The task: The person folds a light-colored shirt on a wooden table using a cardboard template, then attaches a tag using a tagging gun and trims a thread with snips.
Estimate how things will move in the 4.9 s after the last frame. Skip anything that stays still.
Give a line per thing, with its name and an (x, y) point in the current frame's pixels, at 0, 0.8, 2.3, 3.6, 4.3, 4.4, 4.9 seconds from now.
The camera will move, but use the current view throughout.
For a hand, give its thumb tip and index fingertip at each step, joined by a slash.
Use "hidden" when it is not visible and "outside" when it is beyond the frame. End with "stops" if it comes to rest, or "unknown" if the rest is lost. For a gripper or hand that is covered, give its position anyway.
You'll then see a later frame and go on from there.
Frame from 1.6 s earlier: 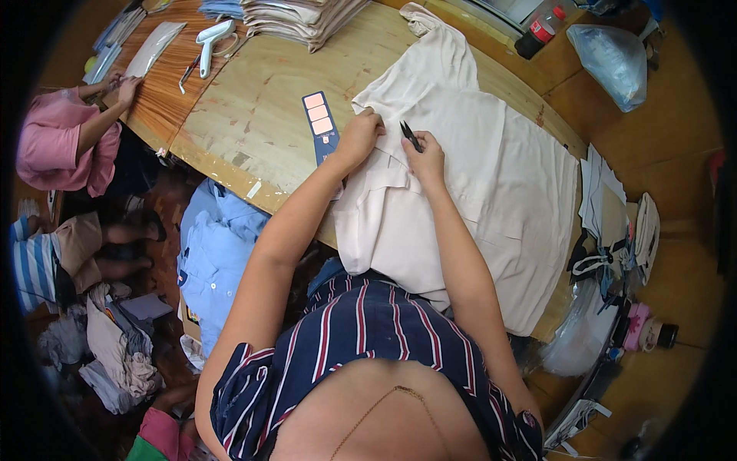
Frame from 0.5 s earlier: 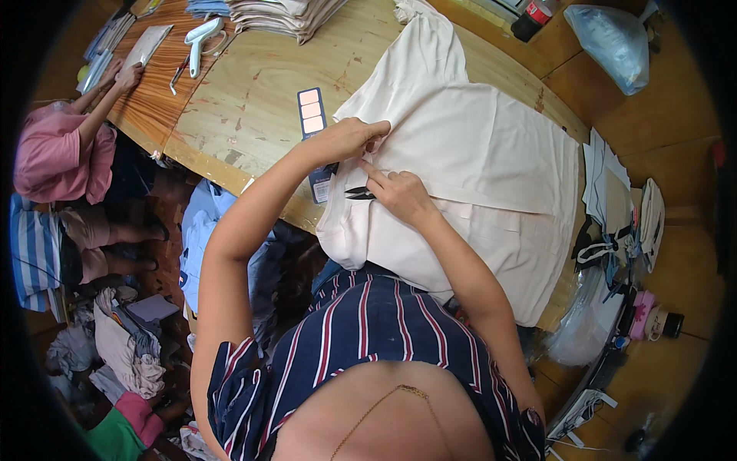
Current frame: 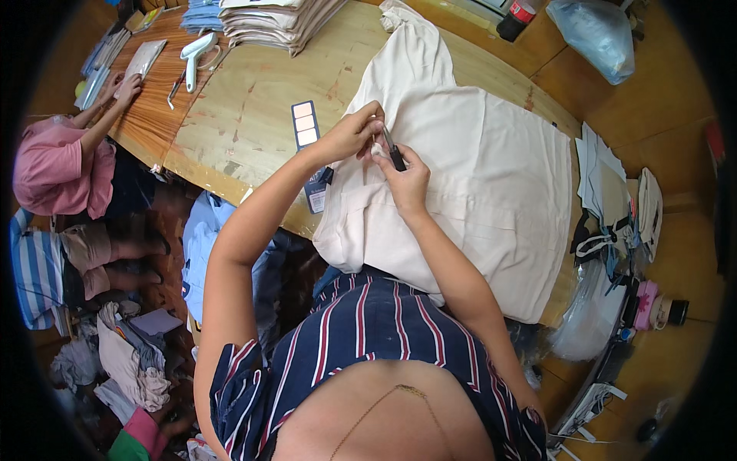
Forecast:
cream shirt with hang tags: (447, 184) (445, 188) (447, 202) (434, 184) (622, 30) (548, 33) (454, 156)
black thread snips: (394, 151) (447, 155) (530, 222) hidden hidden hidden hidden
left hand: (381, 121)/(378, 126) (276, 200)/(276, 189) (361, 216)/(360, 181) (334, 102)/(321, 91) unknown
right hand: (382, 155)/(389, 147) (433, 150)/(433, 148) (523, 225)/(532, 208) (555, 189)/(563, 182) (682, 212)/(686, 209) (653, 218)/(655, 219) (536, 268)/(551, 254)

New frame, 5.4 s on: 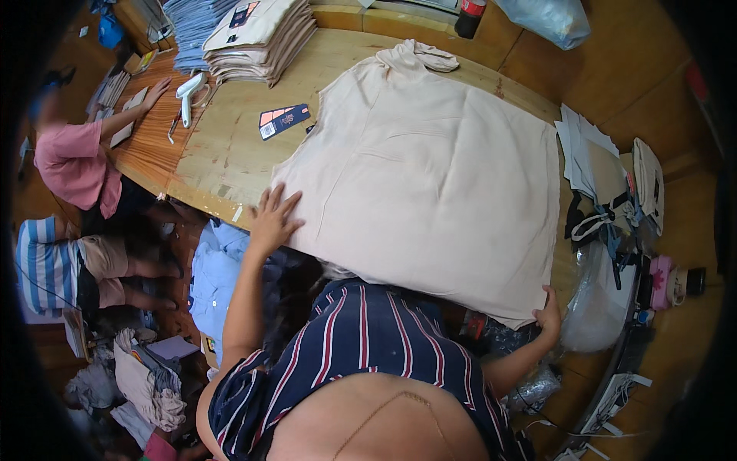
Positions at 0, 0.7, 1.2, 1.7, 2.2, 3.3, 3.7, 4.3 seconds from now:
cardboard folding sheet: (606, 171) (606, 171) (606, 171) (608, 175) (606, 172) (569, 111) (363, 179) (368, 171)
left hand: (299, 222)/(297, 195) (335, 122)/(329, 102) (429, 117)/(437, 118) (698, 204)/(712, 284) unknown
right hand: (533, 311)/(542, 291) (530, 192)/(545, 179) (603, 202)/(603, 199) (578, 173)/(579, 160) (578, 175)/(580, 166) (609, 175)/(612, 168) (433, 159)/(437, 151) (424, 152)/(432, 143)

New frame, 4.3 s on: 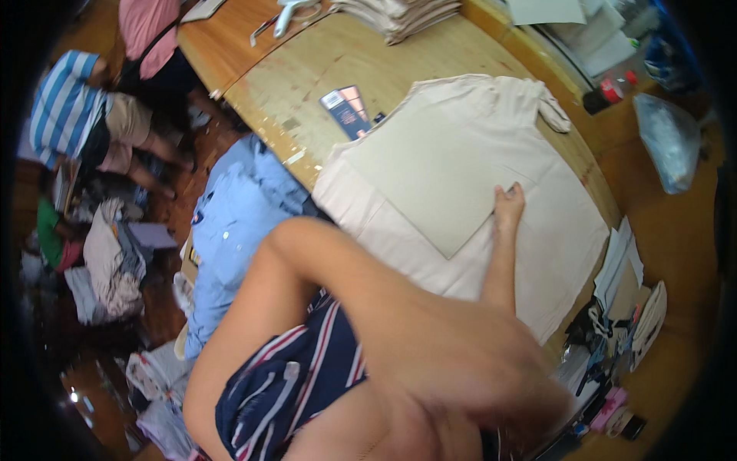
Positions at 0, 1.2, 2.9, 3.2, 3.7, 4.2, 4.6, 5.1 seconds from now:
cream shirt with hang tags: (478, 207) (480, 224) (461, 232) (459, 240) (467, 239) (452, 230) (457, 243) (467, 260)
cardboard folding sheet: (432, 173) (417, 206) stops
left hand: outside/(479, 413) (472, 75)/(469, 72) (367, 196)/(384, 169) (371, 195)/(386, 167) (368, 187)/(402, 147) (428, 137)/(438, 112) (295, 260)/(299, 258) (294, 214)/(311, 198)
right hand: (496, 187)/(505, 182) (598, 227)/(603, 215) (526, 95)/(523, 89) (574, 170)/(571, 168) (411, 303)/(409, 294) (541, 262)/(550, 254) (500, 387)/(507, 386) (515, 392)/(524, 385)

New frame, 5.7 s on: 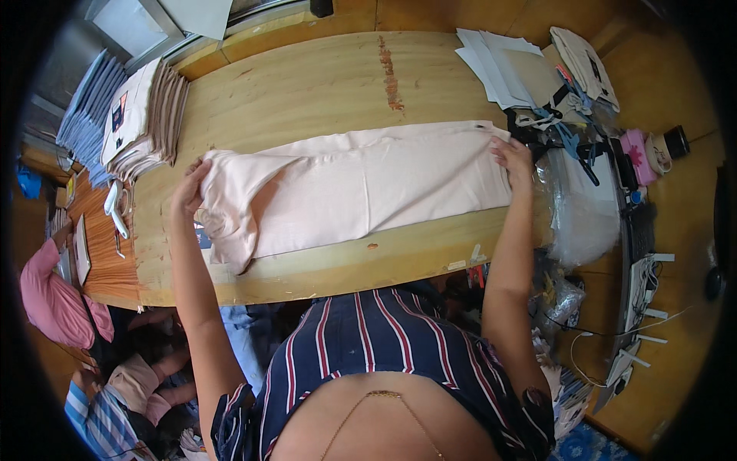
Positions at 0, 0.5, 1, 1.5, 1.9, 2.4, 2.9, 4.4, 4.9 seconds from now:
cream shirt with hang tags: (363, 188) (370, 182) (361, 201) (342, 204) (357, 192) (348, 207) (356, 201) (299, 214) (294, 213)
left hand: (206, 162)/(207, 160) (351, 207)/(359, 181) (367, 229)/(371, 197) (226, 286)/(221, 280) (250, 250)/(239, 245) (240, 253)/(212, 232) (239, 272)/(223, 236) (342, 194)/(323, 164) (394, 247)/(396, 214)
right hand: (499, 145)/(499, 135) (505, 202)/(518, 203) (470, 183)/(477, 160) (256, 261)/(245, 249) (335, 77)/(354, 68) (323, 55)/(316, 45) (464, 184)/(453, 179) (400, 254)/(387, 242) (341, 178)/(336, 154)

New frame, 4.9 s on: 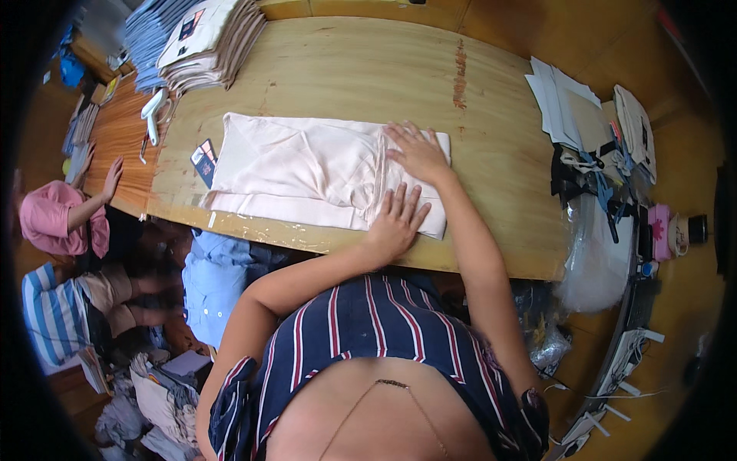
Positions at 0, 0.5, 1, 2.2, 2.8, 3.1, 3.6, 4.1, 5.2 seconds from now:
cream shirt with hang tags: (328, 173) (332, 183) (346, 193) (377, 199) (379, 197) (379, 200) (379, 193) (383, 138) (381, 168)
left hand: (417, 233)/(429, 201) (425, 202)/(430, 199) (274, 213)/(272, 202) (319, 150)/(315, 146) (309, 143)/(311, 146) (324, 150)/(310, 149) (330, 140)/(315, 137) (324, 187)/(331, 176) (362, 186)/(360, 171)
right hand: (388, 152)/(390, 129) (470, 170)/(464, 160) (344, 122)/(351, 124) (419, 130)/(411, 126) (413, 123)/(411, 128) (398, 125)/(409, 121) (406, 115)/(417, 108) (466, 191)/(453, 181) (452, 190)/(458, 165)

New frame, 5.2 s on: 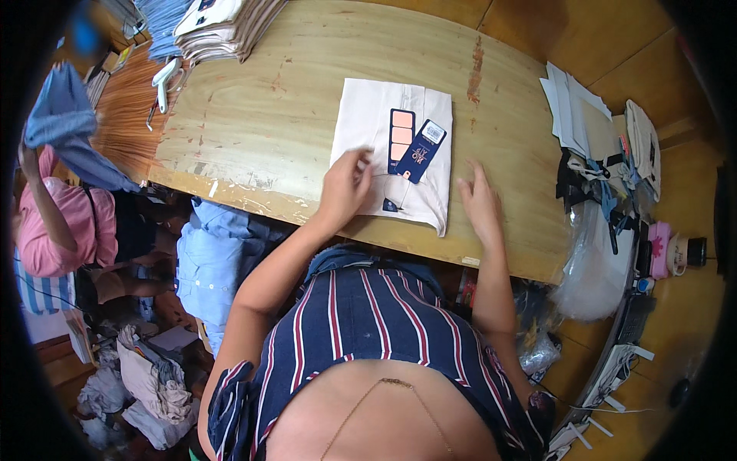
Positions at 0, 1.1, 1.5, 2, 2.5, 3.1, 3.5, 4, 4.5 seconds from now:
cream shirt with hang tags: (391, 150) (376, 136) outside (231, 5) hidden hidden hidden hidden (194, 8)
second cream shirt: hidden hidden hidden hidden (450, 432) (443, 416) outside (471, 456) (343, 428)
left hand: (370, 166)/(369, 151) (345, 190)/(342, 176) (180, 31)/(162, 26) (184, 34)/(182, 28) (277, 47)/(276, 34) (510, 225)/(519, 216) (443, 408)/(448, 427) (378, 338)/(372, 329) (133, 229)/(125, 218)
right hand: (459, 181)/(467, 157) (425, 178)/(422, 162) outside (265, 54)/(270, 38) (460, 350)/(476, 349) (355, 436)/(344, 433) (417, 436)/(421, 436) (483, 402)/(493, 402) (518, 403)/(528, 392)

